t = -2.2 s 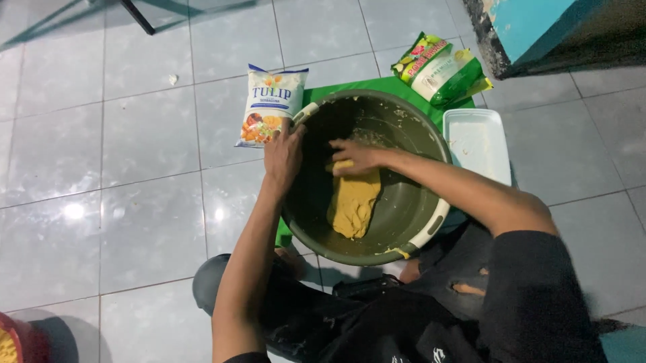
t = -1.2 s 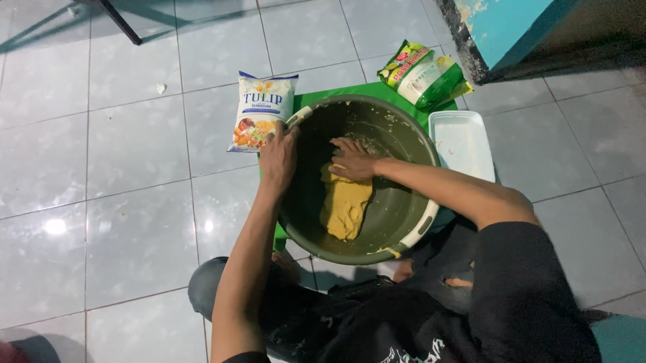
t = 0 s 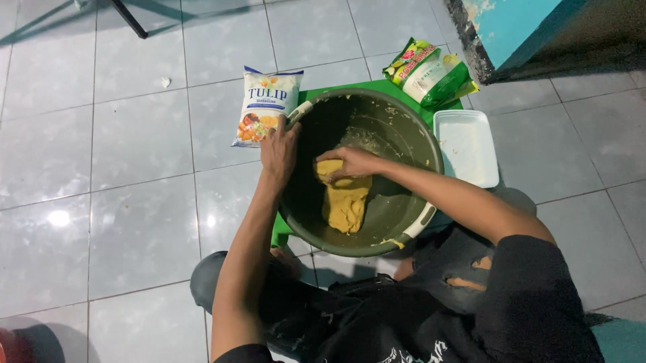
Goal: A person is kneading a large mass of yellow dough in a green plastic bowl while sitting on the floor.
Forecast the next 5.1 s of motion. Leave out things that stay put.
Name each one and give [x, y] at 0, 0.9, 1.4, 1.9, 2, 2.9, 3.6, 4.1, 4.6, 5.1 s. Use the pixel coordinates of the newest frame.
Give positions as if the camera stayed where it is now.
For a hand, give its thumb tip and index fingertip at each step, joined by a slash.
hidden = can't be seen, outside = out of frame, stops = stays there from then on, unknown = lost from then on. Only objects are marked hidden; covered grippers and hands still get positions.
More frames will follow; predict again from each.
yellow dough: [345, 195] [335, 184] [337, 179] [333, 180] [332, 181] [335, 189] [342, 193] [329, 191] [327, 209] [325, 207]
right hand: [326, 182]/[315, 160] [325, 186]/[320, 168] [320, 162]/[315, 147] [325, 176]/[327, 158] [325, 185]/[319, 169] [311, 179]/[330, 182] [319, 222]/[313, 208] [310, 169]/[318, 166] [337, 230]/[315, 194] [336, 220]/[311, 191]

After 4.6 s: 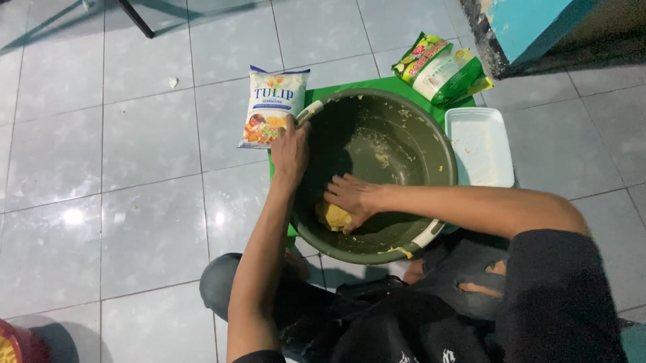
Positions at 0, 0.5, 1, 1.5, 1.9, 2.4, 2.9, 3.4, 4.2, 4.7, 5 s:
yellow dough: [337, 213] [335, 211] [351, 182] [355, 178] [361, 202] [351, 194] [354, 194] [361, 197] [360, 200] [358, 196] [361, 188]
right hand: [347, 235]/[325, 197] [345, 224]/[321, 194] [355, 163]/[340, 146] [321, 144]/[323, 164] [334, 194]/[343, 191] [330, 172]/[340, 173] [314, 170]/[314, 146] [335, 205]/[347, 203] [319, 195]/[338, 201] [354, 235]/[344, 215] [339, 174]/[335, 161]

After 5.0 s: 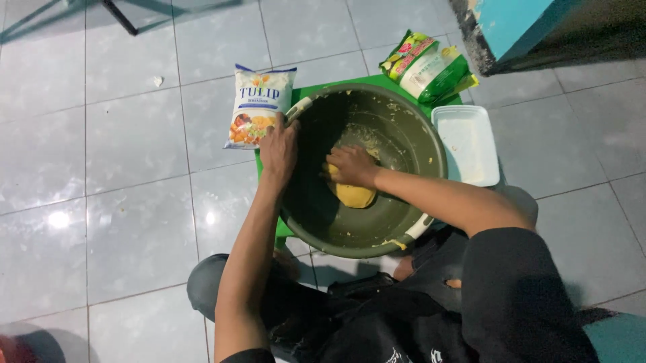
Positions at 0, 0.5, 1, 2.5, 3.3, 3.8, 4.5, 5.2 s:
yellow dough: [352, 186] [352, 186] [356, 190] [354, 188] [361, 184] [366, 173] [367, 162] [371, 183]
right hand: [330, 172]/[326, 159] [320, 168]/[320, 145] [321, 223]/[333, 199] [318, 203]/[329, 196] [352, 218]/[347, 215] [345, 168]/[342, 138] [336, 178]/[340, 171] [348, 225]/[347, 211]

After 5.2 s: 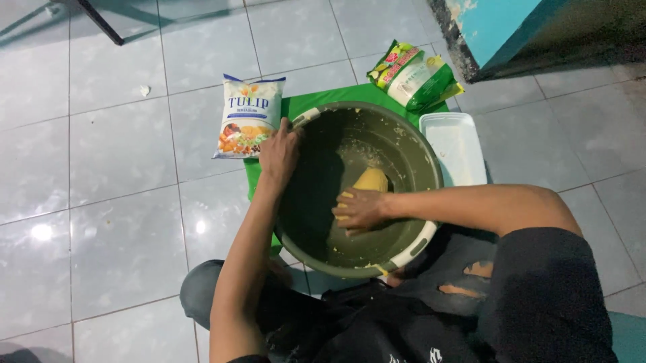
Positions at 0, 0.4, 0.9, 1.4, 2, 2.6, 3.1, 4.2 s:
yellow dough: [365, 192] [354, 178] [351, 188] [365, 174] [357, 187] [372, 188] [356, 172] [355, 178]
large dark green plastic bowl: [358, 189] [355, 180] [353, 182] [357, 176] stops
right hand: [343, 234]/[342, 220] [325, 179]/[325, 170] [311, 194]/[323, 178] [330, 201]/[330, 190] [309, 180]/[320, 158] [349, 218]/[341, 206] [315, 148]/[327, 146] [342, 171]/[329, 158]

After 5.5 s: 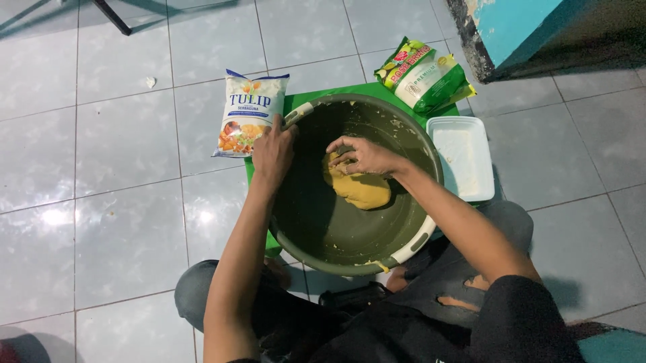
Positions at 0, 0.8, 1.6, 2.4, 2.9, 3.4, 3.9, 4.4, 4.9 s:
right hand: [345, 173]/[327, 153] [344, 166]/[338, 150] [347, 155]/[344, 151] [337, 158]/[342, 157] [347, 152]/[342, 157] [348, 156]/[356, 159] [352, 155]/[364, 158] [355, 158]/[368, 161] [351, 165]/[357, 168]

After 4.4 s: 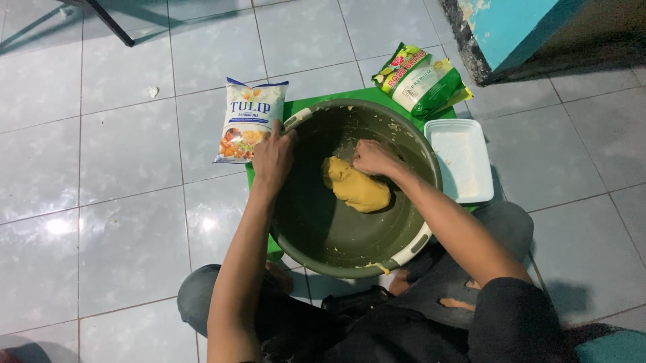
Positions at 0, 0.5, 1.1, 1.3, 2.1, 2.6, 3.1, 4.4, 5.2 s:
right hand: [355, 161]/[368, 164] [351, 167]/[357, 170] [349, 161]/[347, 160] [347, 165]/[347, 162] [358, 154]/[351, 148] [355, 150]/[351, 150] [355, 151]/[351, 152] [313, 176]/[326, 144] [324, 192]/[329, 176]

